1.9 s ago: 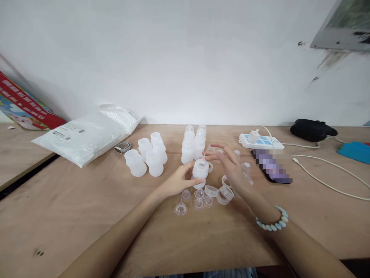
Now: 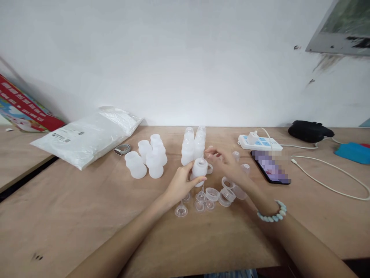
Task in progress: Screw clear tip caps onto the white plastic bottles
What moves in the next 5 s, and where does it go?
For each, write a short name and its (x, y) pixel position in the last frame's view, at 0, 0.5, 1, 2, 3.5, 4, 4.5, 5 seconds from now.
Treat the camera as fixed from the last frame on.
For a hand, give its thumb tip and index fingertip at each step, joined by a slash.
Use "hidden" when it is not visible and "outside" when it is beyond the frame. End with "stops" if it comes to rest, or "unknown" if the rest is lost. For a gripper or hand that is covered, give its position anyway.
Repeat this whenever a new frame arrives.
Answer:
white plastic bottle: (198, 175) (197, 175) (197, 175) (198, 177) (178, 150) stops
clear screw collar with tip: (201, 163) (199, 164) (199, 163) (200, 166) (180, 139) stops
clear dome cap: (213, 153) (213, 155) (216, 149) (200, 161) (180, 135) stops
left hand: (207, 176)/(205, 166) (206, 178)/(204, 168) (207, 178)/(204, 167) (207, 179)/(204, 166) (177, 151)/(178, 137) (173, 148)/(174, 131) (164, 153)/(155, 142) (159, 160)/(152, 154)
right hand: (209, 154)/(207, 155) (215, 160)/(209, 154) (222, 150)/(217, 143) (201, 165)/(195, 169) (227, 147)/(223, 148) (226, 147)/(222, 149) (224, 149)/(221, 151) (217, 157)/(215, 161)

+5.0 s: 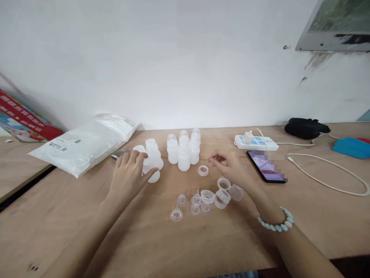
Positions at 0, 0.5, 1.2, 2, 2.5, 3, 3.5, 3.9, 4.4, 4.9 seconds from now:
clear screw ring: (203, 170) (204, 173) (202, 167) (190, 177) (188, 176) (187, 176) (186, 179) (186, 180) (186, 178) (193, 172)
clear pointed tip: (182, 199) (182, 199) (187, 188) (189, 178) (188, 176) (189, 176) (191, 179) (192, 180) (193, 179) (200, 171)
left hand: (154, 165)/(146, 159) (161, 166)/(155, 157) (187, 190)/(190, 192) (189, 184)/(193, 176) (190, 177)/(186, 169) (194, 183)/(189, 167) (195, 188)/(193, 175) (196, 189)/(195, 177) (193, 185)/(188, 170) (166, 166)/(154, 158)
right hand: (211, 160)/(209, 163) (206, 176)/(200, 173) (204, 169)/(198, 164) (190, 180)/(186, 174) (189, 180)/(192, 176) (190, 175)/(199, 184) (191, 177)/(198, 192) (192, 177)/(198, 193) (187, 190)/(187, 172) (192, 178)/(192, 165)

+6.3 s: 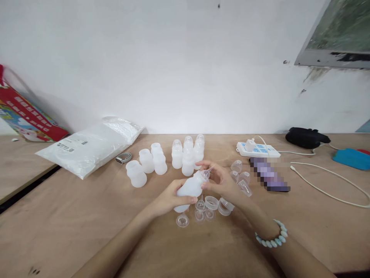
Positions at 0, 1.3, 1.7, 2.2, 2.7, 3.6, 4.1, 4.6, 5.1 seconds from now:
white plastic bottle: (188, 193) (178, 177) (188, 188) (191, 196) (186, 185) (189, 196) (195, 196) (190, 183) (188, 182)
clear screw ring: (203, 176) (192, 207) (205, 168) (205, 177) (194, 167) (202, 177) (207, 180) (199, 173) (198, 173)
clear pointed tip: (206, 173) (191, 200) (208, 166) (208, 173) (197, 162) (206, 172) (211, 177) (203, 170) (202, 168)
left hand: (200, 201)/(198, 193) (188, 174)/(183, 179) (199, 192)/(195, 188) (202, 199)/(201, 199) (198, 185)/(191, 186) (200, 195)/(199, 198) (207, 200)/(202, 196) (198, 190)/(193, 185) (197, 189)/(191, 184)
right hand: (198, 185)/(197, 168) (191, 219)/(187, 201) (205, 175)/(206, 163) (200, 184)/(199, 168) (214, 162)/(202, 155) (204, 185)/(198, 161) (199, 178)/(207, 184) (211, 168)/(208, 169) (240, 193)/(240, 190)

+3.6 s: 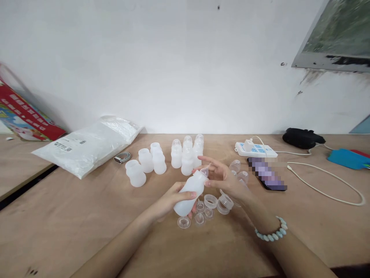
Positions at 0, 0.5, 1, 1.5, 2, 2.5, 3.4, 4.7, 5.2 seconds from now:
white plastic bottle: (189, 195) (195, 195) (190, 183) (188, 181) (190, 183) (189, 187) (182, 189) (196, 166) (196, 166)
clear screw ring: (202, 176) (207, 179) (199, 173) (197, 172) (201, 175) (201, 180) (195, 177) (200, 157) (200, 157)
clear dome cap: (238, 198) (238, 198) (238, 198) (236, 196) (211, 170) (206, 177) (199, 172) (201, 153) (201, 153)
white plastic bottle: (159, 162) (159, 162) (159, 162) (159, 162) (159, 162) (159, 162) (159, 162) (161, 163) (166, 169)
left hand: (199, 194)/(199, 197) (207, 199)/(201, 196) (197, 190)/(192, 184) (196, 188)/(190, 183) (196, 192)/(193, 183) (199, 200)/(196, 192) (199, 196)/(193, 190) (159, 167)/(161, 163) (170, 169)/(165, 157)
right hand: (203, 184)/(197, 161) (199, 177)/(206, 183) (211, 167)/(208, 169) (239, 192)/(239, 189) (214, 170)/(208, 161) (209, 180)/(202, 173) (202, 176)/(195, 167) (212, 161)/(213, 162) (216, 203)/(205, 194)

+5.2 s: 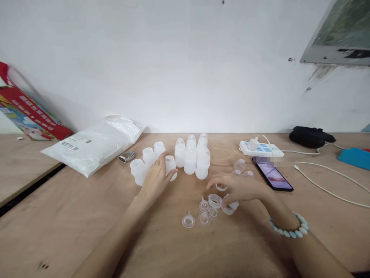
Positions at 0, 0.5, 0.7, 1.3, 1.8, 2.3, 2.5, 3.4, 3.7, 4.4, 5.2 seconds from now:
white plastic bottle: (170, 168) (170, 167) (170, 167) (170, 167) (170, 167) (170, 167) (170, 167) (170, 167) (170, 167) (170, 167) (182, 181)
clear screw ring: (215, 201) (216, 185) (215, 183) (211, 173) (201, 172) (195, 180) (195, 180) (194, 182) (195, 183) (193, 181) (203, 170)
clear pointed tip: (204, 205) (204, 205) (205, 205) (193, 180) (194, 182) (194, 182) (195, 181) (198, 182) (200, 183) (199, 180) (208, 169)
left hand: (174, 168)/(169, 156) (195, 187)/(198, 182) (206, 207)/(209, 204) (199, 185)/(195, 178) (199, 184)/(197, 178) (197, 184)/(193, 175) (198, 183)/(196, 175) (205, 193)/(200, 180) (205, 194)/(199, 185) (201, 190)/(202, 184) (191, 180)/(189, 172)
right hand: (221, 203)/(209, 194) (217, 194)/(209, 184) (214, 191)/(209, 181) (210, 180)/(205, 167) (202, 178)/(206, 174) (196, 187)/(196, 176) (197, 188)/(197, 180) (197, 181)/(209, 193) (199, 181)/(208, 195) (196, 192)/(199, 181) (203, 180)/(201, 164)

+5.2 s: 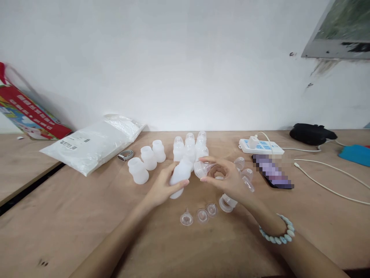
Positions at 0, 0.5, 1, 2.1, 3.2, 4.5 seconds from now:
white plastic bottle: (180, 179) (179, 203) (188, 202) (195, 191) (190, 187) (188, 187)
clear screw ring: (200, 168) (199, 184) (204, 184) (203, 179) (192, 171) (198, 169)
clear pointed tip: (206, 168) (205, 180) (210, 180) (207, 175) (193, 166) (202, 164)
clear dome cap: (233, 175) (233, 175) (233, 175) (233, 175) (233, 175) (204, 163)
left hand: (189, 179)/(187, 170) (181, 193)/(200, 204) (200, 202)/(198, 198) (205, 197)/(201, 184) (200, 187)/(196, 171) (201, 186)/(201, 174)
right hand: (200, 179)/(198, 162) (201, 195)/(192, 177) (201, 180)/(210, 183) (198, 171)/(206, 181) (223, 156)/(223, 159) (196, 184)/(201, 153)

